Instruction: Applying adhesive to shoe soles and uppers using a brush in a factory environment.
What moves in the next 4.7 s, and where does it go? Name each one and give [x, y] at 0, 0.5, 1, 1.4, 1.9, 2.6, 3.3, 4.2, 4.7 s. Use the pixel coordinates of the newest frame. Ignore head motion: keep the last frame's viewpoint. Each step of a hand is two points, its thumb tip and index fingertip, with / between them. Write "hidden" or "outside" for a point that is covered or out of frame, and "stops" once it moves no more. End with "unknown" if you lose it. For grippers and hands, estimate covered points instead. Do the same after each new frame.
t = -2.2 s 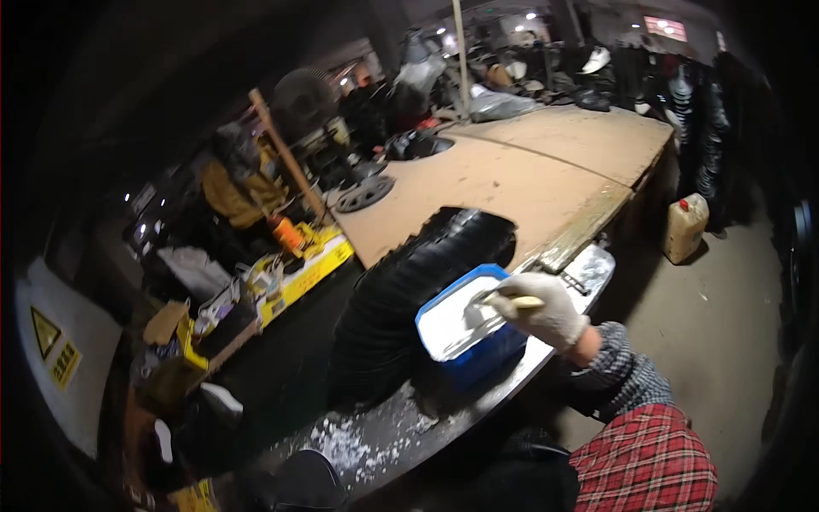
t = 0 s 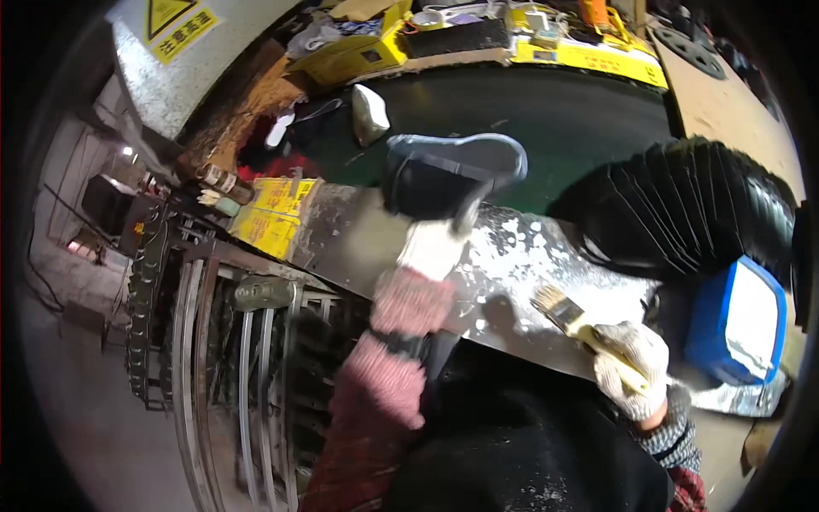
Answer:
wooden-handled glue brush: [586, 335] [568, 315] [562, 348] [784, 332] [751, 376] [553, 247] [485, 426] [486, 367] [669, 390]
black shoe upper: [448, 174] [394, 132] stops
green shoe last with white insole: [266, 293] [266, 293] [260, 323] [362, 298] [456, 318] [499, 327] [492, 299] [441, 294] [386, 107]
left hand: [450, 220]/[445, 197] [264, 276]/[231, 299] [253, 362]/[258, 339] [304, 394]/[352, 356] [417, 364]/[477, 383] [420, 361]/[474, 360] [416, 345]/[473, 338] [382, 322]/[441, 326] [535, 174]/[547, 213]
right hand: [589, 361]/[592, 334] [586, 340]/[596, 317] [570, 366]/[582, 341] unknown

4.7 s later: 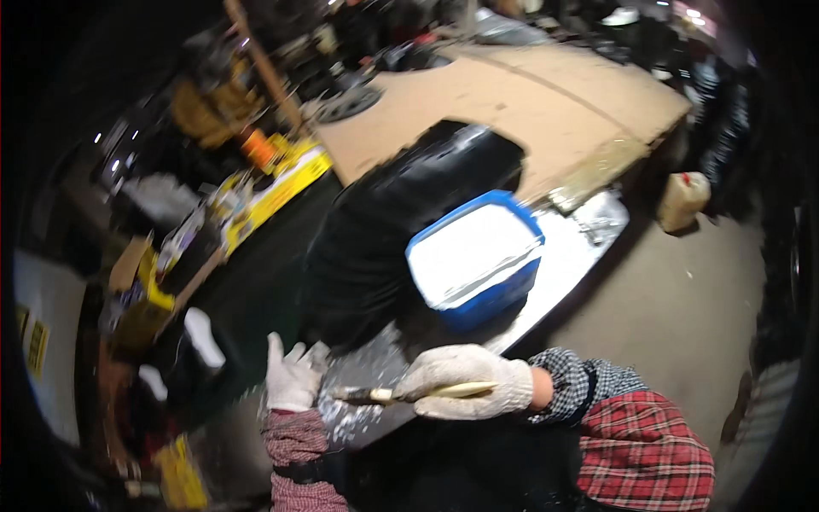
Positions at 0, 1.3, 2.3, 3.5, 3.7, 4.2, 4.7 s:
wooden-handled glue brush: [403, 393] [263, 393] [360, 456] [341, 393] [341, 417] [340, 448] [423, 199]
black shoe upper: hidden [292, 452] [278, 434] [189, 387] stops
left hand: [273, 334]/[304, 348] [317, 468]/[314, 460] [291, 461]/[294, 466] [237, 422]/[235, 406] outside outside outside
right hand: [423, 411]/[402, 393] [282, 399]/[271, 380] [368, 430]/[360, 425] [348, 394]/[344, 381] [345, 419]/[345, 404] [344, 452]/[348, 436] [456, 212]/[446, 201]

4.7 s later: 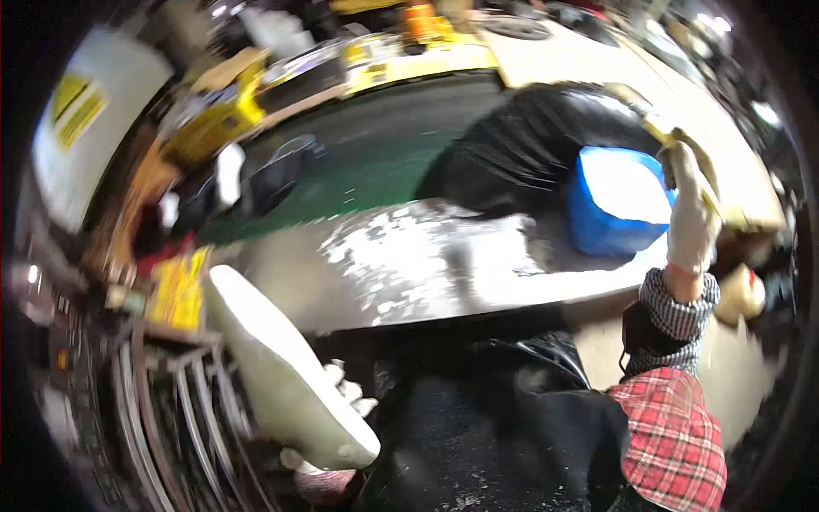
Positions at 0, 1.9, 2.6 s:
wooden-handled glue brush: [659, 134] [431, 380] [556, 297]
green shoe last with white insole: [292, 371] [379, 328] [323, 257]
left hand: [298, 455]/[331, 366] [340, 349]/[379, 329] [288, 303]/[329, 298]
right hand: [680, 159]/[669, 148] [449, 373]/[438, 364] [554, 323]/[556, 303]

